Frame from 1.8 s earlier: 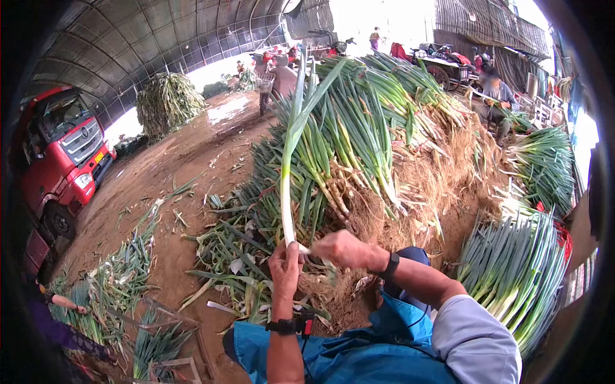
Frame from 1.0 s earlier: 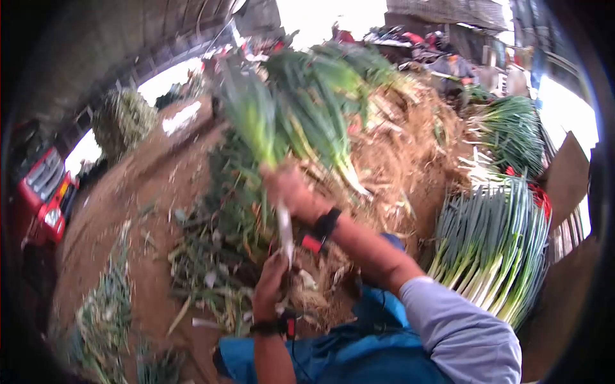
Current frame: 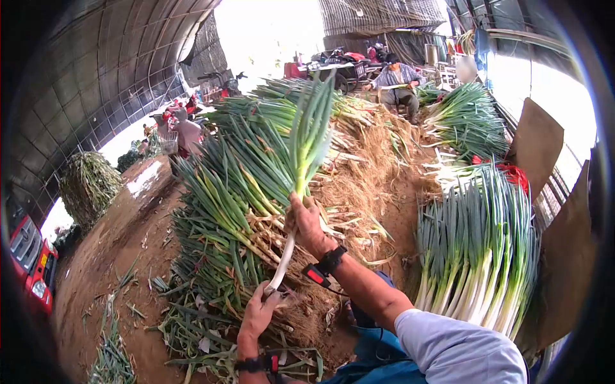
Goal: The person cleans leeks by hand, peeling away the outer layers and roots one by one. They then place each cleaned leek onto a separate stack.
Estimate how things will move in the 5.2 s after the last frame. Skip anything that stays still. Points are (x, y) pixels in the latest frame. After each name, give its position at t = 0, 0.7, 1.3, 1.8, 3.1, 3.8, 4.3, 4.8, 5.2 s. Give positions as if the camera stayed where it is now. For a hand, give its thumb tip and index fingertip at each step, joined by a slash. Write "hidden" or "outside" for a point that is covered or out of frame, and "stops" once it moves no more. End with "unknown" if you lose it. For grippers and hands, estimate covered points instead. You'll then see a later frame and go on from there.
leek with long white stalk: (300, 190) (315, 198) (326, 190) (272, 205) (342, 235) (458, 154) hidden hidden hidden
leek with slender straight leaves: hidden hidden hidden hidden hidden hidden (305, 203) (295, 184) (269, 193)
left hand: (275, 295)/(267, 287) (279, 321)/(276, 325) (269, 310)/(239, 296) (319, 304)/(319, 310) (324, 260)/(327, 257) (286, 320)/(281, 315) (288, 336)/(288, 335) (301, 349)/(297, 347) (281, 321)/(268, 311)
right hand: (293, 193)/(293, 201) (310, 193)/(309, 201) (311, 200)/(314, 202) (278, 239)/(275, 235) (377, 270)/(375, 256) (433, 151)/(431, 154) (325, 217)/(326, 216) (306, 196)/(307, 200) (276, 220)/(271, 219)

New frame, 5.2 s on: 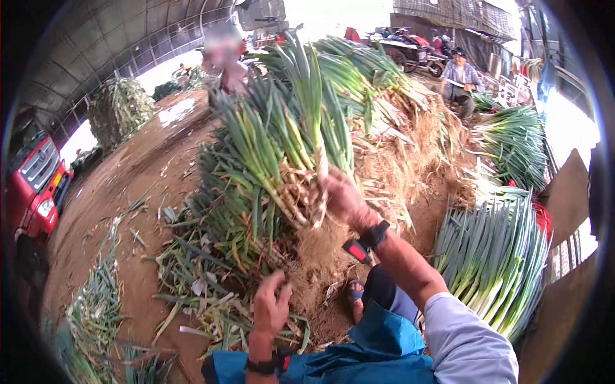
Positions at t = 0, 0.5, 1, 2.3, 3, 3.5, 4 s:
leek with slender straight leaves: (318, 144) (240, 257) (231, 261) (264, 220) (253, 220) (279, 219) (285, 228)
long green outer leek leaf: hidden hidden hidden hidden (304, 197) (331, 291) (331, 291)
left hand: (291, 287)/(280, 273) (275, 306)/(277, 301) (238, 286)/(238, 280) (272, 277)/(273, 279) (268, 276)/(274, 280) (281, 285)/(273, 283) (294, 292)/(283, 281)
right hand: (320, 175)/(314, 173) (248, 243)/(236, 256) (226, 258)/(222, 254) (264, 209)/(258, 210) (280, 238)/(275, 250) (288, 229)/(275, 242) (292, 251)/(278, 247)

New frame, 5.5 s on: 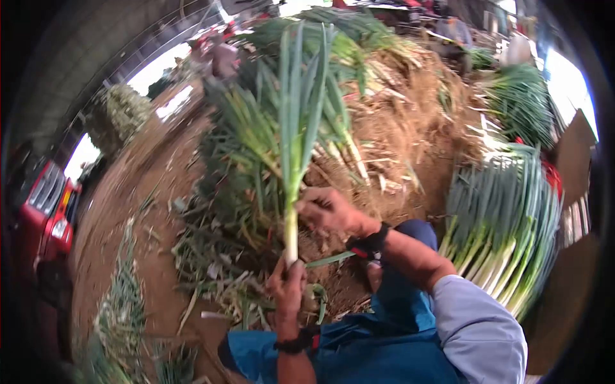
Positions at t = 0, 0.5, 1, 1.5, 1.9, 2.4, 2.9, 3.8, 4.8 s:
leek with slender straight leaves: (291, 197) (275, 200) (314, 191) (340, 190) (334, 173) (311, 174) (342, 172) (372, 150) (427, 151)
left hand: (296, 262)/(299, 264) (268, 262)/(277, 261) (294, 239)/(275, 230) (303, 227)/(296, 224) (252, 257)/(255, 262) (299, 231)/(288, 216) (308, 228)/(309, 229) (348, 231)/(346, 222) (253, 268)/(242, 257)
right hand: (298, 208)/(299, 214) (314, 278)/(308, 268) (300, 201)/(295, 200) (325, 196)/(321, 200) (334, 168)/(331, 167) (322, 169)/(310, 160) (324, 178)/(324, 182) (354, 152)/(349, 151) (425, 134)/(424, 141)

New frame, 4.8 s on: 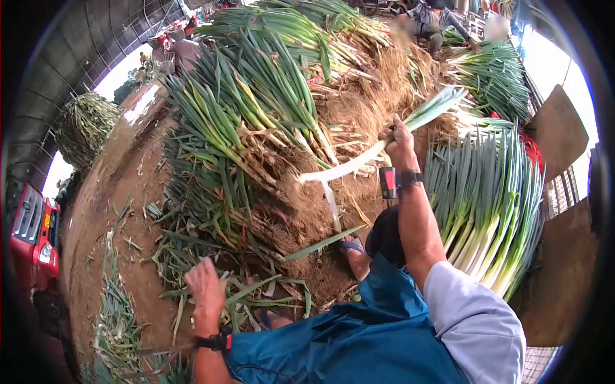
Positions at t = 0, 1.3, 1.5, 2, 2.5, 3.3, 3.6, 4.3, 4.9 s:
leek with slender straight leaves: (399, 132) (370, 144) (363, 145) (496, 125) (553, 262) (511, 220) (507, 207) hidden hidden
thick leek with fanned leaves: hidden hidden hidden hidden hidden (313, 124) (313, 124) (321, 101) (265, 162)
left hand: (227, 273)/(215, 263) (266, 201)/(278, 202) (222, 225)/(230, 224) (231, 219)/(236, 216) (272, 223)/(278, 225) (238, 239)/(239, 236) (253, 249)/(259, 251) (285, 271)/(284, 272) (288, 217)/(271, 207)
right hand: (396, 114)/(395, 122) (341, 136)/(340, 146) (345, 137)/(343, 150) (454, 107)/(455, 115) (546, 259)/(547, 262) (506, 218)/(504, 220) (400, 136)/(399, 137) (323, 108)/(326, 111) (268, 178)/(266, 163)

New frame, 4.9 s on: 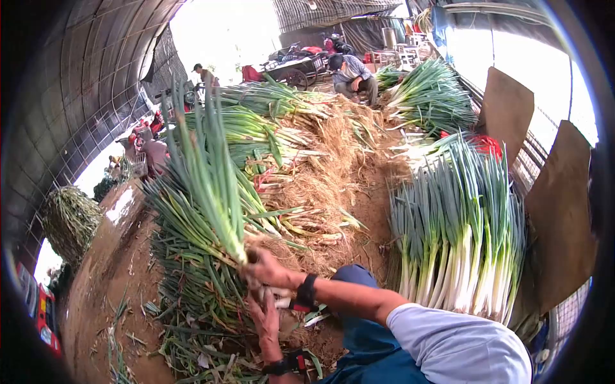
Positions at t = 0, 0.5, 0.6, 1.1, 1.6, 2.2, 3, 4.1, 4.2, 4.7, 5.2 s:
thick leek with fanned leaves: (237, 254) (207, 293) (203, 293) (220, 282) (239, 280) (239, 266) (241, 278) (263, 236) (258, 239) (212, 250) (230, 255)
left hand: (265, 293)/(251, 288) (238, 330)/(240, 329) (233, 328)/(230, 327) (243, 333)/(250, 330) (236, 298)/(246, 300) (239, 292)/(228, 290) (240, 303)/(225, 299) (247, 352)/(223, 340) (260, 331)/(229, 318) (225, 310)/(242, 307) (259, 318)/(252, 311)
right hand: (242, 266)/(238, 255) (214, 283)/(214, 292) (218, 312)/(222, 319) (212, 273)/(209, 275) (231, 279)/(227, 272) (233, 269)/(230, 260) (236, 279)/(234, 272) (256, 229)/(257, 229) (252, 234)/(252, 235) (263, 311)/(257, 308) (215, 259)/(219, 261)

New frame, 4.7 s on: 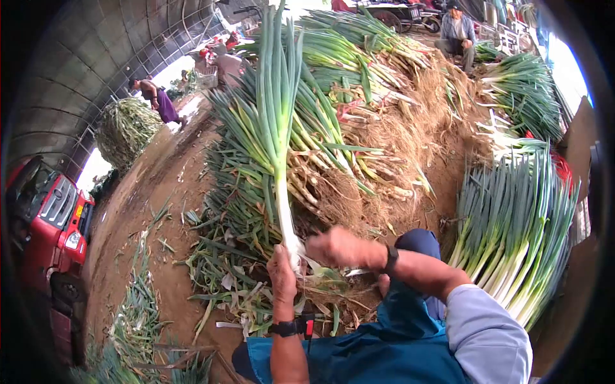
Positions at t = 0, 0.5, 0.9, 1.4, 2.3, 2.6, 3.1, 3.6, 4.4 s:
thick leek with fanned leaves: (280, 173) (302, 185) (336, 171) (374, 132) (410, 122) (388, 152) (365, 149) (287, 217) (307, 225)
left hand: (275, 245)/(294, 244) (311, 265)/(306, 253) (307, 261)/(299, 268) (259, 295)/(249, 286) (253, 268)/(234, 258) (331, 251)/(304, 220) (300, 270)/(296, 267) (279, 225)/(280, 225) (198, 264)/(211, 271)
right hand: (318, 257)/(313, 251) (284, 185)/(286, 188) (325, 159)/(328, 168) (362, 120)/(363, 127) (397, 108)/(394, 119) (371, 150)/(371, 151) (353, 160)/(351, 155) (290, 247)/(291, 236) (294, 258)/(299, 249)

